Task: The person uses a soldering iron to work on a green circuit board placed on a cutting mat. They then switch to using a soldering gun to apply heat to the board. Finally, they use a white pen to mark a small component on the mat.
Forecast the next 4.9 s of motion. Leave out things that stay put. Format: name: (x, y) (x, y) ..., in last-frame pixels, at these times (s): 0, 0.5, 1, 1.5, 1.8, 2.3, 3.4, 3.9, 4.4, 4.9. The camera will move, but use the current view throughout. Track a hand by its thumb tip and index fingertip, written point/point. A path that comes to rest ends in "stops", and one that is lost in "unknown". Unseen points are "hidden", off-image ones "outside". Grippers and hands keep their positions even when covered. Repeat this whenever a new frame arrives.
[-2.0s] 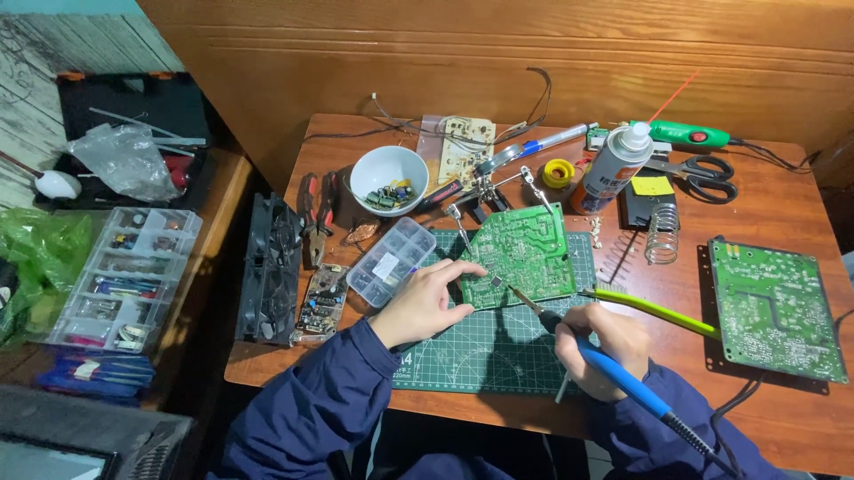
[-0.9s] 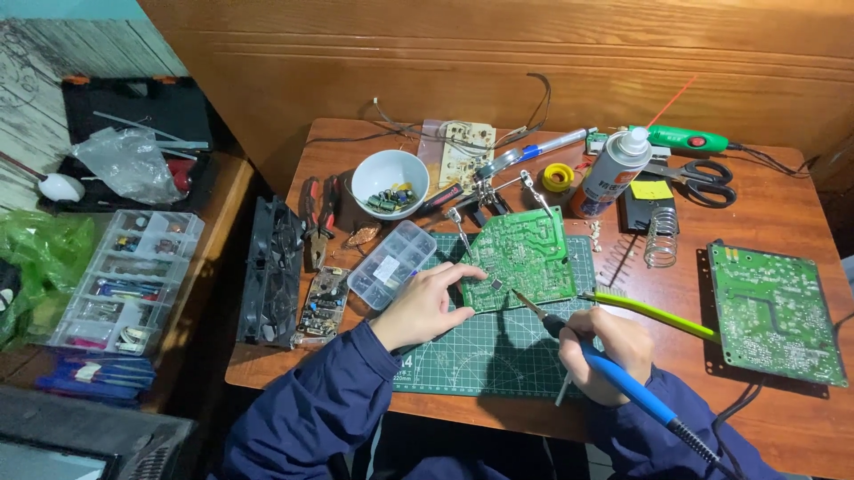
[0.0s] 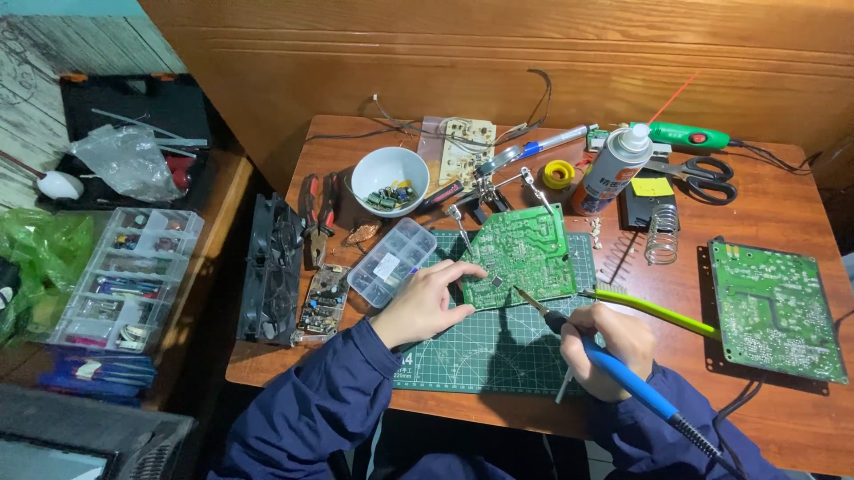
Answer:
blue-handled soldering iron: (623, 376) (623, 376) (620, 371) (621, 373) (620, 373) (619, 374) (656, 384) (652, 376) (635, 374) (632, 367)
right hand: (570, 327)/(574, 332) (570, 328)/(573, 333) (566, 325)/(569, 327) (569, 327)/(569, 331) (567, 326)/(571, 330) (567, 327)/(568, 331) (602, 330)/(603, 328) (591, 321)/(596, 328) (578, 320)/(576, 329) (578, 313)/(575, 323)

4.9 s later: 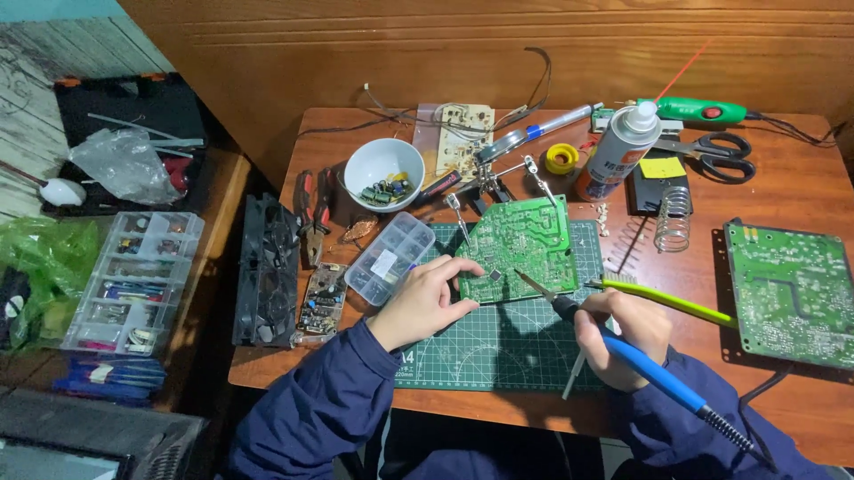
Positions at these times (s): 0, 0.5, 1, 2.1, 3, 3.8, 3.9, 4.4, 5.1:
blue-handled soldering iron: (640, 364) (627, 351) (636, 355) (601, 355) (632, 367) (637, 380) stops
left hand: (471, 306)/(479, 273) (472, 307)/(481, 272) (472, 304)/(480, 271) (473, 309)/(480, 246) (475, 309)/(471, 244) (467, 304)/(480, 263) stops
right hand: (582, 308)/(579, 318) (568, 297)/(567, 302) (574, 302)/(569, 308) (548, 309)/(548, 306) (572, 313)/(571, 313) (574, 323)/(573, 331) (572, 320)/(573, 330) (571, 326)/(572, 335) (570, 325)/(573, 339)

